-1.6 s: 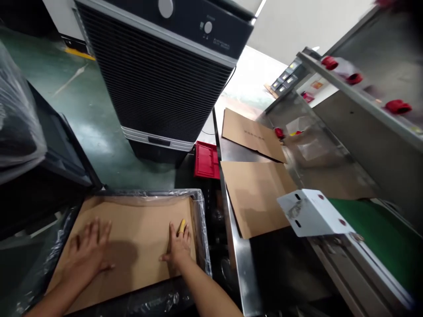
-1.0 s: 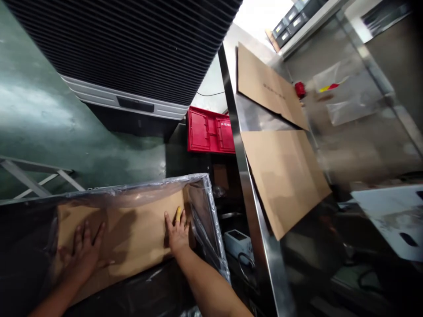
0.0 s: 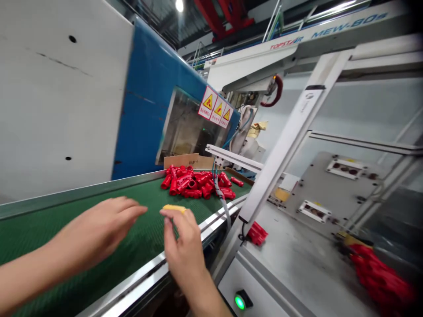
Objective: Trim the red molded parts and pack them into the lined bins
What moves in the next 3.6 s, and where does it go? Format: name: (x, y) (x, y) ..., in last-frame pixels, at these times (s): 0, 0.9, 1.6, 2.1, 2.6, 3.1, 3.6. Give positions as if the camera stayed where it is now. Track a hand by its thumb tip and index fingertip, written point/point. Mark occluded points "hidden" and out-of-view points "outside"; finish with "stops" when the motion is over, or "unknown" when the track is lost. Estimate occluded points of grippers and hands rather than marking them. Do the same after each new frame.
red molded part: hidden (136, 227) (134, 229) (124, 233) (121, 231) (114, 239) (119, 239)
red molded part: hidden (154, 196) (140, 217) (129, 220) (124, 220) (116, 227) (120, 227)
red molded part: hidden hidden (158, 184) (157, 196) (128, 207) (120, 213) (125, 214)
red molded part: hidden hidden hidden hidden (151, 179) (141, 200) (128, 207)
left hand: (140, 209)/(153, 205) (134, 228)/(140, 228) (130, 234)/(134, 227) (120, 237)/(133, 219) (119, 237)/(138, 210) (109, 256)/(133, 205) (114, 245)/(133, 213)
right hand: (169, 221)/(159, 214) (149, 207)/(154, 190) (155, 196)/(150, 196) (162, 201)/(156, 193) (157, 181)/(150, 183) (143, 199)/(145, 194) (137, 205)/(129, 205)

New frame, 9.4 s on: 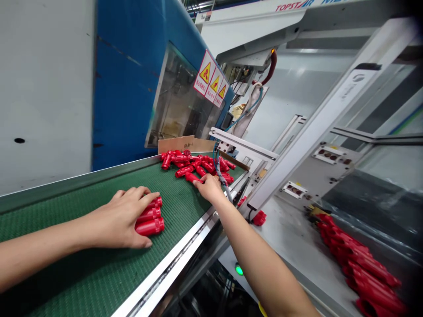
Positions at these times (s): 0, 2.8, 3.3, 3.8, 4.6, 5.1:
red molded part: hidden hidden hidden (183, 174) (179, 192) (151, 202)

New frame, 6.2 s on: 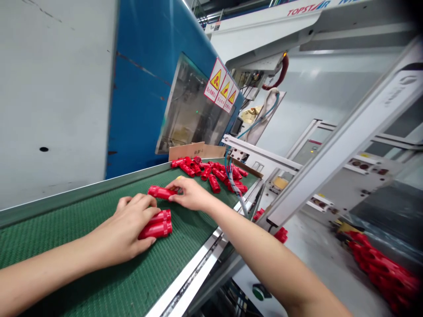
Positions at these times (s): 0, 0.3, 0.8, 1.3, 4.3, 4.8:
red molded part: (162, 193) (162, 206) (159, 206) (158, 207) hidden hidden
red molded part: hidden (179, 164) (177, 158) (155, 197) hidden hidden
left hand: (152, 235)/(162, 218) (154, 238)/(161, 216) (151, 237)/(163, 202) (152, 237)/(161, 206) unknown
right hand: (171, 200)/(166, 192) (172, 183)/(166, 184) (178, 162)/(178, 158) (159, 199)/(155, 192) unknown

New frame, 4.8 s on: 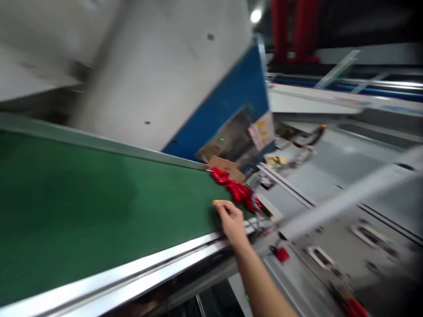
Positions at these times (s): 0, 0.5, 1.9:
right hand: (218, 202)/(216, 205) (245, 200)/(242, 198) (235, 200)/(235, 193)

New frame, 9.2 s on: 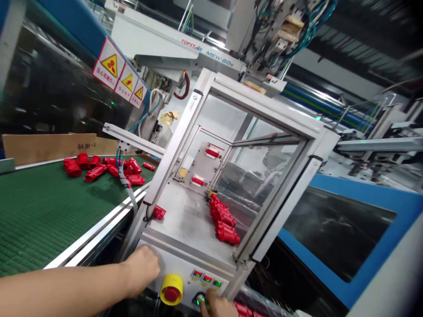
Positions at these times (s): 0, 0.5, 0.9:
left hand: (140, 289)/(148, 281) (91, 218)/(96, 218) outside

